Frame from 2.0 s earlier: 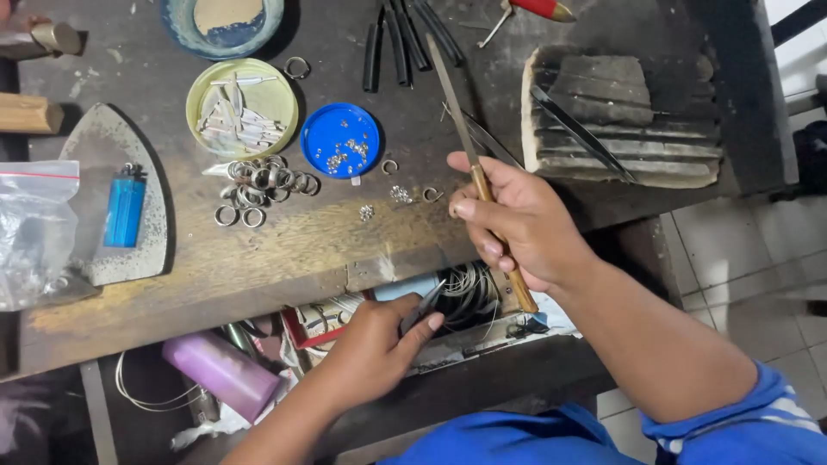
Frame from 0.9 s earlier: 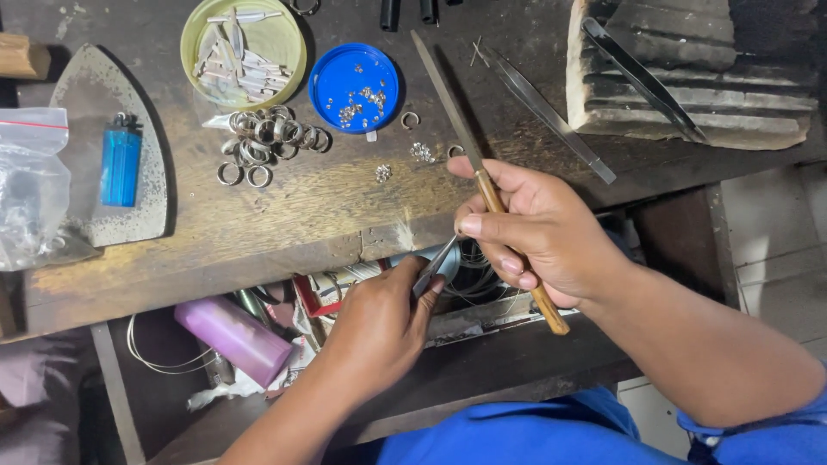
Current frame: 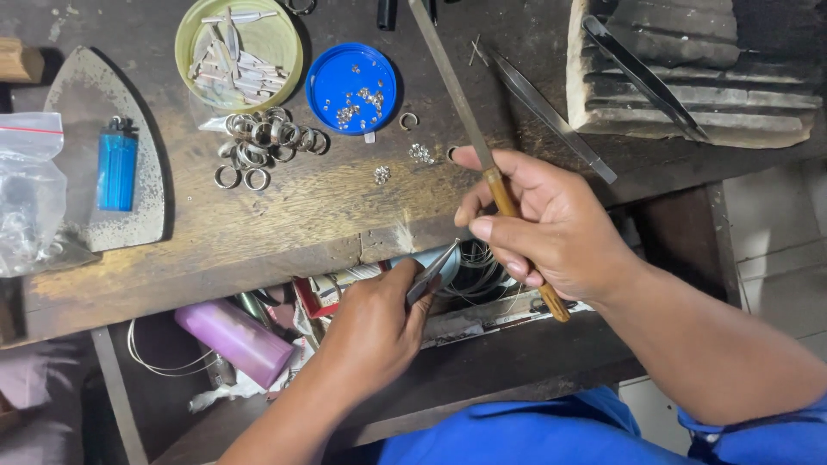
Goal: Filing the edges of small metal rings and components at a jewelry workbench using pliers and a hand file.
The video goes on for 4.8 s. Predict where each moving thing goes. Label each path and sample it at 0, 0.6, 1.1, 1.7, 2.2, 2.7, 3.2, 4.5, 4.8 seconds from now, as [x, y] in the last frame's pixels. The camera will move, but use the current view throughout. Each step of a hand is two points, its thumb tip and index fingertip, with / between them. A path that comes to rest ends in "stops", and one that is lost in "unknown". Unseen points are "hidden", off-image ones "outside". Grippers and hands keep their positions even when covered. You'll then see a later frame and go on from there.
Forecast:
flat metal file with wooden handle: [481, 150] [462, 148] [460, 148] [459, 150] [464, 142] [464, 151] [447, 189] [441, 290] [488, 303]
needle-nose pliers: [425, 279] [428, 284] [426, 285] [426, 286] [424, 284] [401, 296] [406, 293] [408, 293] [421, 300]
tiny silver jewelry piece: [457, 240] [460, 249] [459, 249] [460, 249] [459, 246] [408, 251] [411, 245] [412, 244] [435, 252]
left hand: [420, 299]/[413, 295] [436, 293]/[415, 302] [440, 293]/[417, 303] [438, 292]/[417, 301] [438, 290]/[411, 309] [424, 293]/[420, 336] [429, 287]/[411, 325] [427, 288]/[432, 324] [434, 299]/[429, 329]
right hand: [476, 226]/[454, 155] [468, 253]/[453, 176] [469, 254]/[454, 177] [467, 255]/[453, 179] [472, 219]/[458, 157] [468, 219]/[450, 162] [482, 226]/[455, 172] [453, 313]/[436, 271] [513, 343]/[491, 296]

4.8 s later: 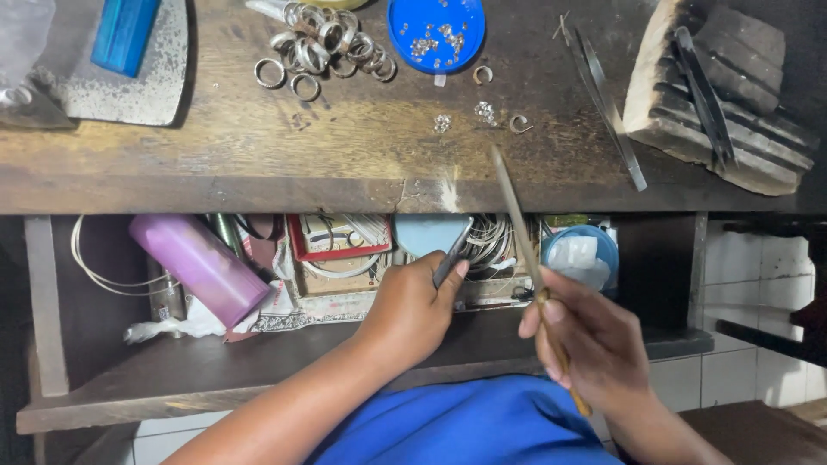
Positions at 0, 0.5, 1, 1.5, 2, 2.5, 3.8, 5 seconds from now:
flat metal file with wooden handle: [536, 278] [498, 230] [514, 213] [508, 198] [522, 294] [496, 286] [479, 238] [507, 163]
needle-nose pliers: [446, 265] [455, 310] [458, 311] [455, 298] [429, 258] [432, 256] [428, 254] [435, 266]
tiny silver jewelry piece: [472, 220] [513, 293] [510, 294] [503, 272] [449, 210] [449, 212] [451, 209] [470, 232]
left hand: [462, 267]/[447, 296] [476, 320]/[448, 324] [484, 323]/[468, 319] [477, 307]/[452, 318] [450, 255]/[432, 291] [451, 256]/[440, 288] [447, 255]/[433, 286] [456, 271]/[422, 298]
right hand: [553, 319]/[544, 271] [519, 299]/[526, 238] [518, 297]/[537, 229] [511, 284]/[526, 210] [540, 317]/[524, 270] [514, 308]/[499, 262] [494, 258]/[478, 220] [533, 238]/[531, 179]

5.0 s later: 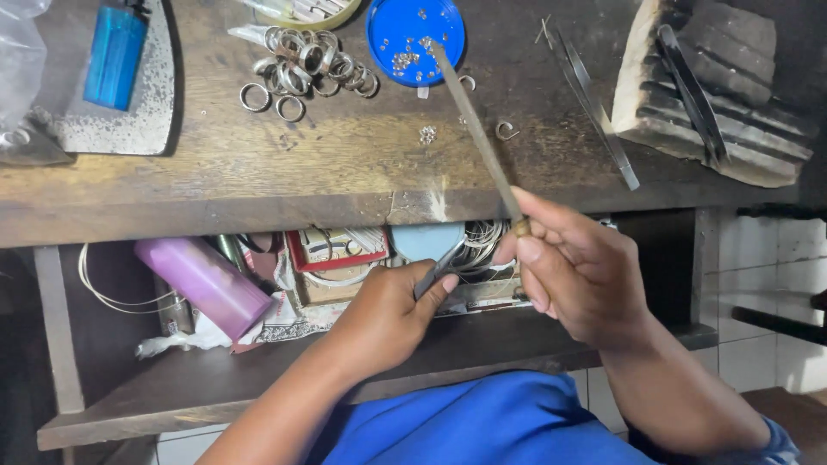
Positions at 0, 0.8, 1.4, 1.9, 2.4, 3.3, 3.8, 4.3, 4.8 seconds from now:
flat metal file with wooden handle: [495, 174] [482, 206] [510, 216] [525, 294] [506, 286] [497, 275] [489, 272] [489, 273] [498, 249]
needle-nose pliers: [430, 276] [446, 310] [416, 267] [413, 256] stops
tiny silver jewelry piece: [464, 242] [495, 287] [454, 232] [450, 220] stops
left hand: [452, 280]/[419, 308] [476, 317]/[447, 328] [438, 271]/[408, 303] [430, 257]/[415, 280] [427, 257]/[405, 285] [419, 250]/[408, 283] [423, 258]/[407, 282] stops
right hand: [524, 247]/[519, 190] [503, 295]/[515, 222] [533, 277]/[528, 216] [545, 311]/[522, 272] [528, 314]/[510, 274] [519, 303]/[500, 270] [512, 304]/[499, 264] [513, 306]/[500, 265] [522, 294]/[513, 253]

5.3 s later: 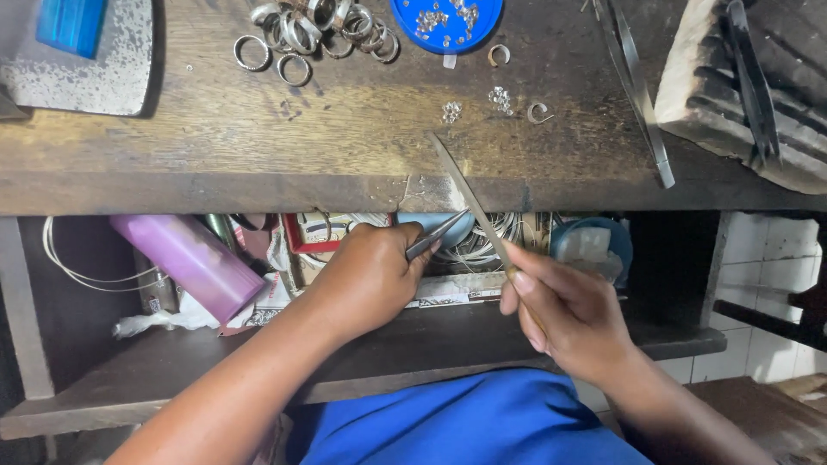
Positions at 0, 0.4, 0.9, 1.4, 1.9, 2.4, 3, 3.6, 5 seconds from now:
flat metal file with wooden handle: [499, 248] [482, 222] [482, 225] [484, 225] [474, 199] [472, 184] [468, 176] [466, 181] [494, 275]
needle-nose pliers: [423, 244] [422, 242] [421, 244] [420, 242] [424, 281] [427, 288] [426, 288] [427, 286] [427, 253]
tiny silver jewelry piece: [468, 209] [466, 206] [466, 207] [464, 209] [478, 266] [483, 275] [484, 275] [484, 271] [458, 209]
left hand: [422, 245]/[411, 276] [429, 247]/[412, 272] [434, 247]/[412, 274] [432, 246]/[412, 271] [443, 291]/[415, 299] [451, 302]/[418, 305] [449, 300]/[415, 305] [449, 298]/[421, 297] [443, 255]/[433, 284]
right hand: [522, 282]/[502, 248] [508, 263]/[490, 222] [507, 262]/[491, 222] [512, 258]/[493, 218] [488, 278]/[501, 207] [488, 280]/[514, 214] [485, 284]/[510, 211] [485, 281]/[507, 210] [515, 307]/[504, 260]

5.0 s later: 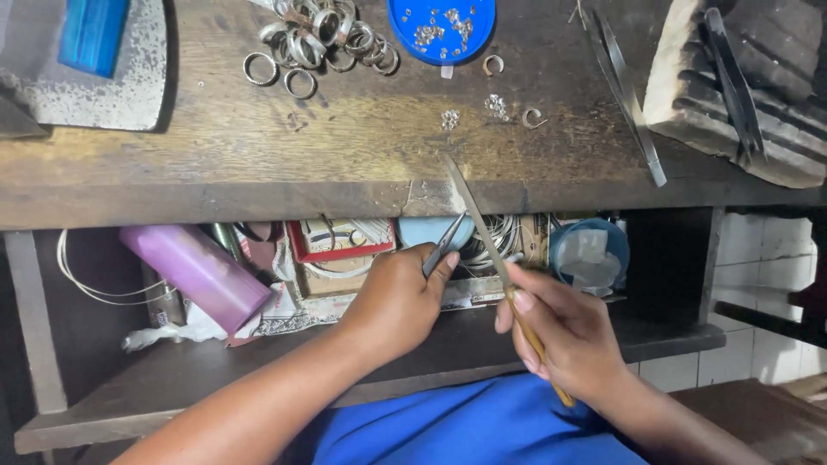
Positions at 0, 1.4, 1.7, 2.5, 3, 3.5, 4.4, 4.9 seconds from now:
flat metal file with wooden handle: [503, 274] [502, 276] [486, 242] [514, 270] [519, 177] [499, 208] [519, 202] [511, 279]
needle-nose pliers: [435, 256] [431, 256] [433, 255] [431, 255] [433, 265] [450, 302] [421, 258] [427, 254]
tiny silver jewelry piece: [464, 212] [462, 211] [463, 211] [463, 212] [476, 231] [504, 286] [465, 221] [462, 217]
left hand: [451, 257]/[442, 286] [445, 251]/[438, 293] [446, 252]/[433, 293] [448, 258]/[434, 291] [449, 266]/[428, 303] [477, 303]/[440, 330] [441, 258]/[415, 291] [440, 255]/[416, 282]
right hand: [524, 304]/[512, 259] [524, 307]/[508, 279] [505, 266]/[486, 234] [537, 310]/[529, 268] [536, 252]/[531, 195] [511, 289]/[522, 218] [530, 270]/[536, 212] [533, 304]/[512, 262]

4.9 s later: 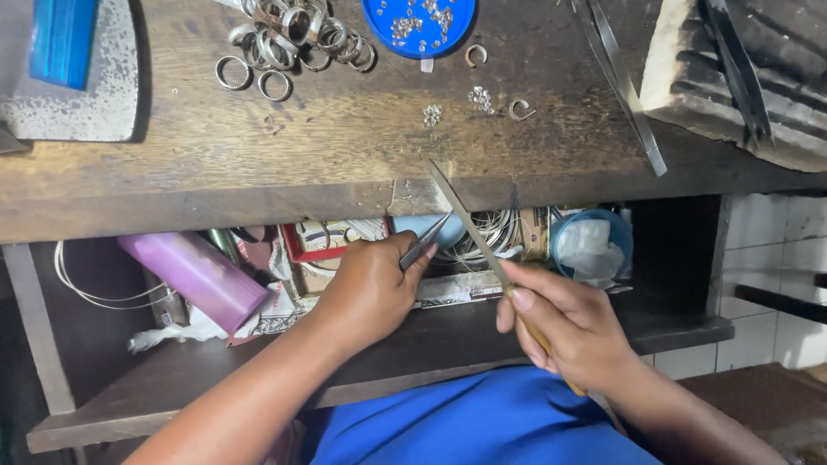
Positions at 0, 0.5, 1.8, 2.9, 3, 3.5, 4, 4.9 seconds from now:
flat metal file with wooden handle: [500, 275] [491, 263] [479, 239] [493, 257] [506, 276] [516, 274] [487, 157] [449, 204]
needle-nose pliers: [416, 251] [418, 250] [414, 251] [415, 250] [415, 249] [412, 249] [407, 257] [418, 279]
tiny silver jewelry piece: [451, 212] [454, 211] [452, 210] [452, 210] [453, 209] [450, 211] [453, 226] [472, 256]
left hand: [429, 252]/[405, 279] [430, 251]/[413, 276] [423, 246]/[409, 281] [429, 251]/[410, 282] [430, 250]/[413, 281] [427, 249]/[417, 278] [430, 260]/[400, 286] [440, 284]/[427, 288]
right hand: [522, 300]/[500, 258] [517, 293]/[501, 254] [510, 270]/[488, 239] [522, 293]/[505, 254] [533, 305]/[513, 266] [541, 300]/[524, 261] [525, 222]/[514, 169] [478, 258]/[483, 198]

